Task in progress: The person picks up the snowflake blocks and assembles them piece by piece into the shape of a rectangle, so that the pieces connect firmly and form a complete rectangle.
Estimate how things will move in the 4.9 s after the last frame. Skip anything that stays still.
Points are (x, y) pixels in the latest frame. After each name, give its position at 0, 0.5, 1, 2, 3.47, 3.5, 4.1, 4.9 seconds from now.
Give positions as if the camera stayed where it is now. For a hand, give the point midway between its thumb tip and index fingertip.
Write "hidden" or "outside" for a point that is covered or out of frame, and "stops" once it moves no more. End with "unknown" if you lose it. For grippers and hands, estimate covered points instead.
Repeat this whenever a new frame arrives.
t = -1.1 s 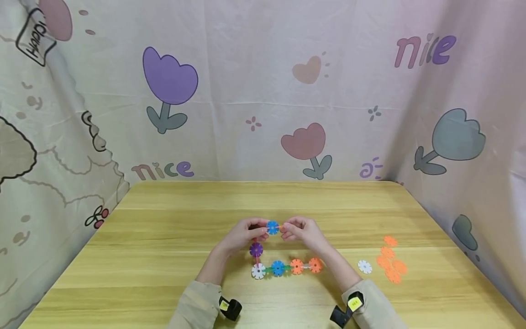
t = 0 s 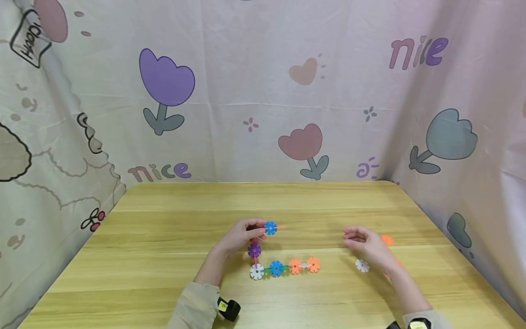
white snowflake block: (362, 265) (362, 265) (362, 264) (304, 228) (289, 225) stops
left hand: (262, 230) (261, 229) (261, 231) (262, 228) (264, 233) (264, 233) (266, 236) (272, 237)
right hand: (341, 240) (357, 261) (358, 267) (300, 230) (283, 226) stops

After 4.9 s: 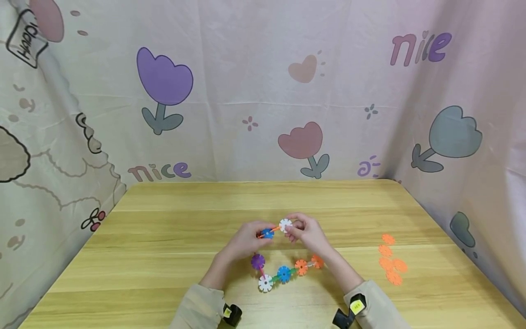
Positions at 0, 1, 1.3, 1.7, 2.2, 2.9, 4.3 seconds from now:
white snowflake block: (285, 226) (284, 226) (280, 229) (276, 229) stops
orange snowflake block: (276, 228) (275, 230) (271, 232) (269, 234) stops
right hand: (280, 226) (277, 227) (277, 230) (276, 230) (298, 227) (357, 230) (385, 241)

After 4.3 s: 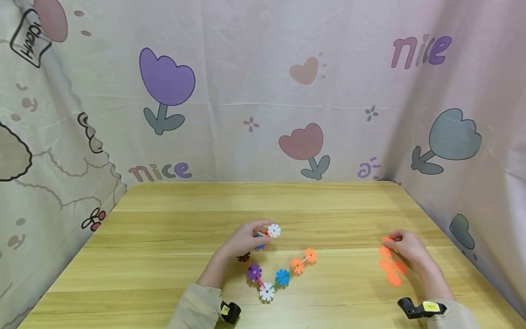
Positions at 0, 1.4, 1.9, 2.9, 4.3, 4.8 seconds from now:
orange snowflake block: (388, 240) (332, 224) (307, 222) (284, 226) stops
right hand: (385, 243) (326, 223) (302, 220) (279, 223) (275, 225) (275, 224)

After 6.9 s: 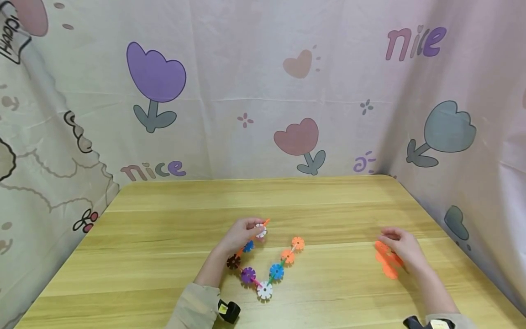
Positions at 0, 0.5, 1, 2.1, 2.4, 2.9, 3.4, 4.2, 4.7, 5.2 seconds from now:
orange snowflake block: (381, 246) (381, 245) (372, 240) (294, 220) (283, 215) (279, 215) (274, 215) (273, 216) (271, 218) (266, 221)
right hand: (376, 237) (377, 247) (369, 241) (290, 220) (278, 215) (272, 213) (270, 214) (268, 215) (266, 217) (264, 220)

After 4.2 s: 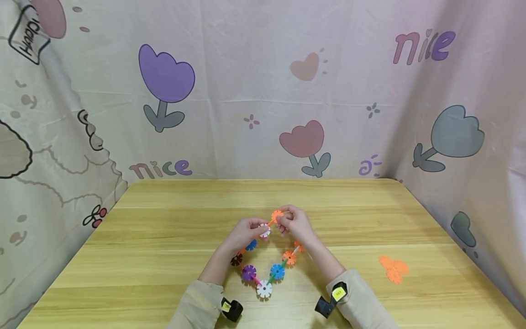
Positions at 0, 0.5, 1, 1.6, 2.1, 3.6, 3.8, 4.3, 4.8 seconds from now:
multicolored snowflake block assembly: (267, 257) (265, 257) (268, 265) (270, 269) stops
white snowflake block: (264, 230) (262, 231) (263, 237) (261, 240) stops
orange snowflake block: (270, 223) (269, 224) (266, 227) (263, 231) hidden hidden hidden hidden hidden
orange snowflake block: (277, 217) (275, 219) (270, 222) (266, 222) (260, 221) stops
orange snowflake block: (401, 267) (401, 267) (401, 267) (401, 267) (401, 267) (402, 266) (398, 262) (381, 253) (357, 238)
orange snowflake block: (385, 261) (385, 261) (385, 261) (385, 261) (385, 261) (385, 261) (385, 261) (370, 257) (364, 256)
left hand: (264, 229) (264, 228) (264, 224) (262, 224) (256, 224) stops
right hand: (272, 216) (270, 217) (268, 221) (292, 219) (336, 223) (398, 268) (394, 264) (378, 256) (352, 239)

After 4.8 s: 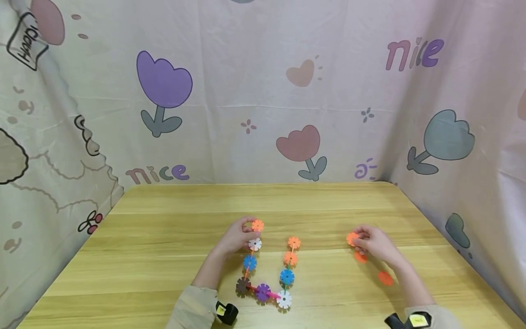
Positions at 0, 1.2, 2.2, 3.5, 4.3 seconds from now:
multicolored snowflake block assembly: (268, 273) (277, 272) stops
orange snowflake block: (252, 253) (262, 259) (262, 259) (262, 260) (257, 260)
orange snowflake block: (353, 239) (282, 229) (274, 231) (272, 230) (265, 229)
right hand: (349, 241) (277, 228) (270, 232) (301, 221) (356, 242)

